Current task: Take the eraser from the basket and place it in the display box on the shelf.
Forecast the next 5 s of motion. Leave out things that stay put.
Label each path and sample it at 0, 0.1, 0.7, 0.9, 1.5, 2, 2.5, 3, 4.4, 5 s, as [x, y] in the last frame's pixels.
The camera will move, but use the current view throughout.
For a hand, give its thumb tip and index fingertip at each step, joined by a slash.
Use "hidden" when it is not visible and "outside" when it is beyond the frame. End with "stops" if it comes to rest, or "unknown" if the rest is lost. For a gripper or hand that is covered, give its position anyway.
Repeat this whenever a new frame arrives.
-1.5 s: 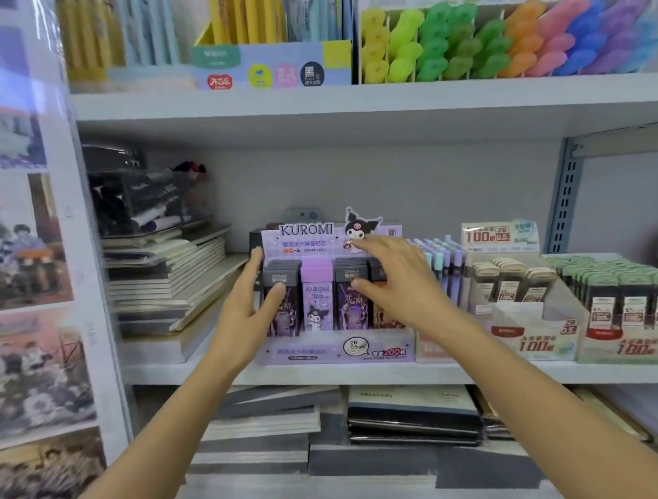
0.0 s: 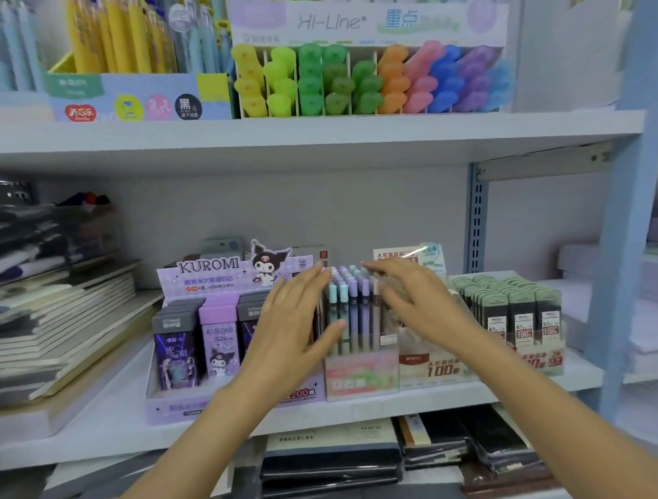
beige pencil lead refill case: [418, 310] [418, 310] [418, 310] [418, 310] [418, 310] [418, 310] [418, 310] [418, 310] [423, 300] [445, 296]
left hand: [344, 316]/[332, 265] [346, 311]/[336, 262] [345, 306]/[333, 261] [340, 299]/[337, 264] [373, 332]/[349, 261] [383, 365]/[393, 323] [413, 390]/[418, 334] [411, 392]/[420, 342] stops
right hand: [374, 284]/[360, 259] [385, 262]/[366, 241] [376, 278]/[352, 251] [352, 300]/[342, 262] [368, 303]/[356, 264] [405, 303]/[393, 278] [434, 296]/[418, 275] [440, 282]/[429, 279] [424, 274]/[421, 267] [443, 269]/[439, 261]

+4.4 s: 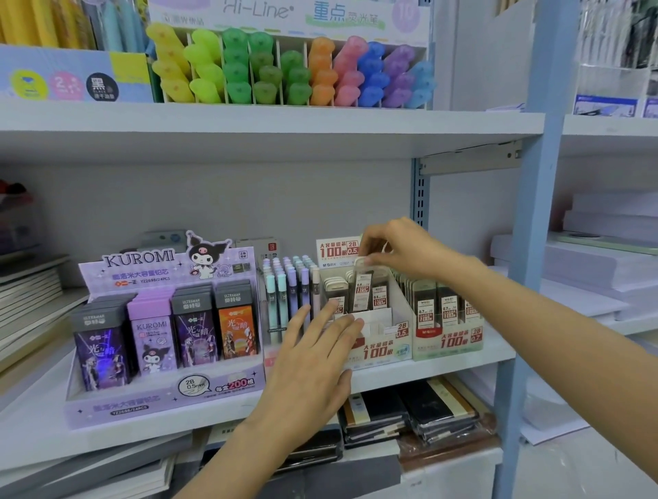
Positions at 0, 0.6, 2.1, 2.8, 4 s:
beige pencil lead refill case: [362, 287] [382, 283] hidden [386, 277] hidden
left hand: [347, 376]/[355, 324] [347, 375]/[356, 325] [417, 333]/[399, 274] [435, 303]/[409, 256] [430, 308]/[403, 255]
right hand: [363, 262]/[360, 256] [380, 257]/[376, 250] [465, 296]/[478, 249] [474, 263]/[450, 252] [438, 281]/[419, 255]

